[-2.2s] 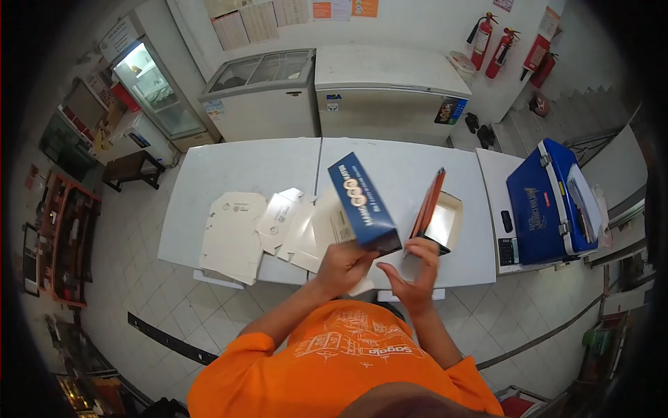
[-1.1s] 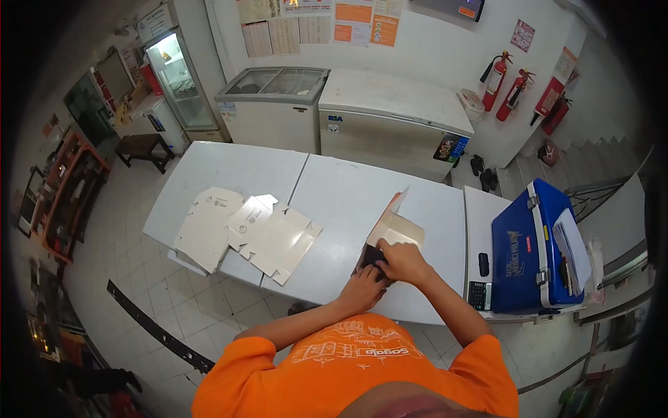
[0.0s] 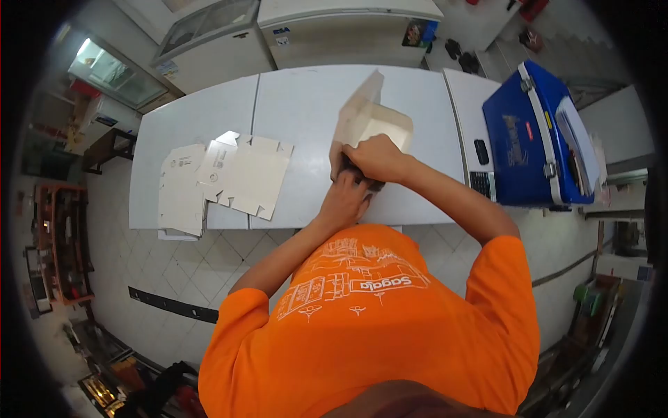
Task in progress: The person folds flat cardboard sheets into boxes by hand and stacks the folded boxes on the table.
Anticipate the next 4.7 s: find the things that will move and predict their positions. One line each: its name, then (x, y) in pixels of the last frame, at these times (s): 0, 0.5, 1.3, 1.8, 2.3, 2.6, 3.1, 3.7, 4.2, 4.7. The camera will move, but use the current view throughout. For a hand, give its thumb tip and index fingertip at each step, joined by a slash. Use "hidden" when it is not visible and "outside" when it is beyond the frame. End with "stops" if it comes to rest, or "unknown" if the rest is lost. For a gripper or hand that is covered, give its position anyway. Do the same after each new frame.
blue and orange cardboard box: (246, 173) (246, 173) (246, 173) (246, 173) (233, 164) (256, 170) (187, 194) (158, 202) (231, 244) (245, 248)
left hand: (369, 200)/(367, 183) (378, 200)/(379, 177) (386, 187)/(383, 180) (299, 202)/(291, 185) (242, 182)/(241, 185) (248, 228)/(248, 218) (154, 221)/(159, 208) (151, 231)/(157, 216) (200, 262)/(208, 256) (220, 258)/(211, 227)
right hand: (358, 162)/(357, 154) (356, 163)/(356, 155) (389, 113)/(387, 106) (441, 148)/(442, 140) (348, 206)/(349, 192) (238, 191)/(249, 159) (190, 202)/(180, 195) (157, 234)/(144, 227) (187, 244)/(192, 247) (200, 256)/(198, 256)

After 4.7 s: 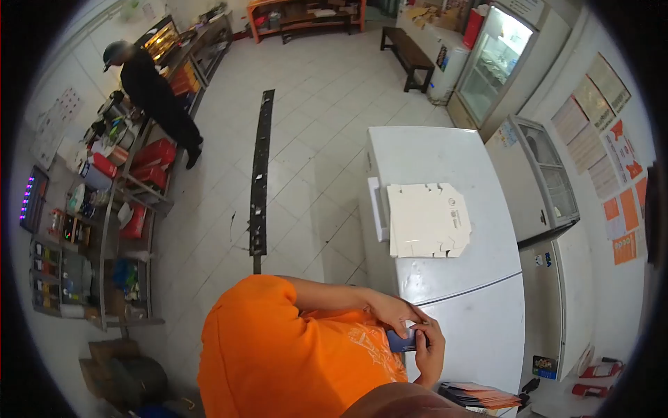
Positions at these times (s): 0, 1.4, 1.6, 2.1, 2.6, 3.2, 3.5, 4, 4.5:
blue and orange cardboard box: (403, 338) (392, 304) (406, 305) (437, 291) (446, 273) (491, 335) outside outside outside
left hand: (405, 334)/(432, 318) (395, 317)/(394, 319) (409, 317)/(404, 322) (449, 288)/(453, 289) (467, 298)/(465, 309) (478, 372)/(481, 373) outside outside/(453, 417) (445, 410)/(460, 407)
right hand: (419, 331)/(417, 326) (404, 319)/(410, 314) (429, 312)/(433, 307) (450, 308)/(457, 302) (450, 309)/(471, 299) (480, 368)/(498, 379) outside outside (470, 414)/(473, 410)

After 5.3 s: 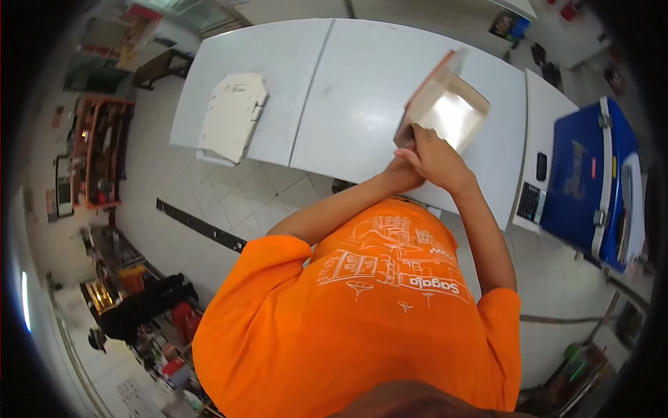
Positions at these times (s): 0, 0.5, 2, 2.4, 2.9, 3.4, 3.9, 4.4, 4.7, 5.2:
bunch of flat cardboard sheets: hidden hidden hidden hidden hidden (223, 113) (226, 92) (283, 66) (282, 106) (281, 126)
left hand: (433, 173)/(437, 160) (270, 122)/(261, 113) (253, 116)/(252, 105) (254, 117)/(252, 106) (252, 115)/(255, 104) (240, 110)/(240, 105) (182, 95)/(183, 86) (176, 123)/(176, 89) (201, 80)/(221, 82) (213, 112)/(228, 105)
right hand: (399, 151)/(416, 132) (412, 143)/(429, 119) (250, 156)/(258, 150) (253, 157)/(261, 152) (251, 154)/(259, 148) (255, 155)/(258, 150) (184, 142)/(200, 112) (230, 129)/(246, 113) (262, 149)/(283, 129) (266, 147)/(294, 127)

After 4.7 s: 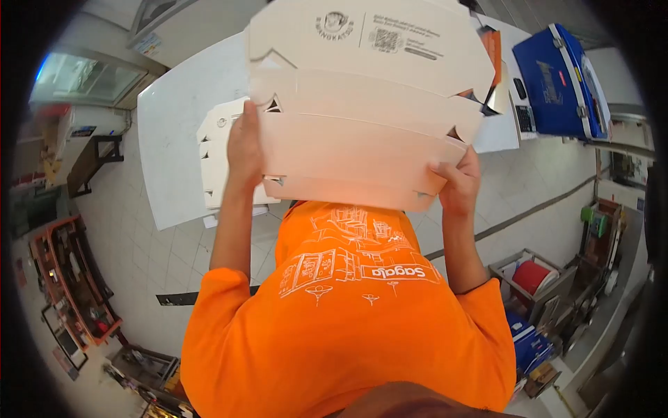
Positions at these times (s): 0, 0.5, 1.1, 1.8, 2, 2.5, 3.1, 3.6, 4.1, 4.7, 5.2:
bunch of flat cardboard sheets: (363, 110) (354, 135) (353, 132) (287, 111) (324, 94) (326, 132) (324, 103) (339, 99) (354, 92) (357, 100) (362, 111)
left hand: (251, 101)/(261, 103) (284, 144)/(286, 131) (293, 165)/(296, 149) (277, 111)/(307, 101) (248, 116)/(290, 102) (333, 176)/(329, 142) (294, 128)/(297, 114) (279, 101)/(277, 109) (270, 121)/(278, 111) (288, 168)/(301, 146) (301, 170)/(314, 161)
right hand: (436, 158)/(438, 131) (418, 156)/(423, 127) (412, 160)/(404, 148) (337, 178)/(326, 143) (384, 134)/(392, 97) (377, 105)/(386, 99) (393, 108)/(392, 100) (377, 128)/(368, 121) (423, 71)/(416, 65) (421, 85)/(414, 77) (423, 94)/(418, 86)

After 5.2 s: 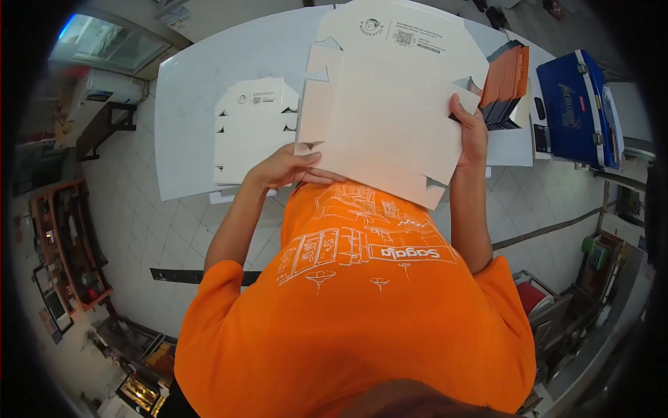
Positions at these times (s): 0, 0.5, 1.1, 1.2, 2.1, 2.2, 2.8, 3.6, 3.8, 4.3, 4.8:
bunch of flat cardboard sheets: (388, 104) (401, 104) (373, 124) (344, 101) (342, 75) (348, 72) (363, 75) (386, 127) (380, 81) (375, 88) (374, 109)
left hand: (322, 152)/(335, 146) (343, 133)/(330, 122) (312, 125)/(310, 115) (298, 121)/(291, 109) (317, 116)/(316, 108) (315, 112)/(313, 104) (329, 115)/(321, 105) (338, 163)/(350, 142) (315, 81)/(320, 74) (351, 66)/(349, 59) (319, 84)/(330, 89)
right hand: (453, 95)/(448, 87) (449, 102)/(445, 94) (471, 116)/(432, 98) (429, 147)/(411, 131) (442, 101)/(441, 88) (459, 99)/(450, 83) (417, 104)/(421, 82) (438, 94)/(443, 82) (461, 91)/(458, 80) (390, 119)/(389, 106) (430, 103)/(433, 98)

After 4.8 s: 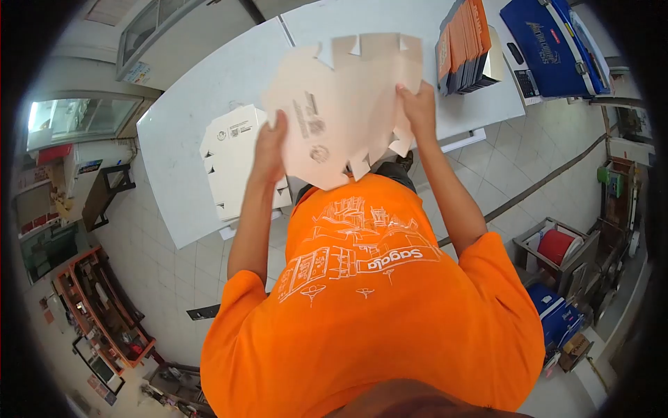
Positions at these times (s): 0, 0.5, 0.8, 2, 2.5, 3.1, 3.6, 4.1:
bunch of flat cardboard sheets: (342, 110) (344, 135) (355, 127) stops
blue and orange cardboard sheet: hidden (342, 134) (335, 137) (343, 88) (405, 120) (484, 246) (542, 258) (555, 253)
left hand: (277, 107)/(292, 106) (302, 136)/(281, 125) (290, 136)/(291, 132) (338, 107)/(353, 104) (387, 176)/(390, 170) (474, 254)/(482, 237) (529, 273)/(545, 243) (548, 254)/(551, 261)
right hand: (396, 85)/(398, 79) (381, 128)/(397, 103) (383, 116)/(404, 95) (380, 141)/(387, 115) (439, 180)/(449, 157) (498, 243)/(500, 231) (522, 276)/(543, 265) (543, 275)/(542, 261)

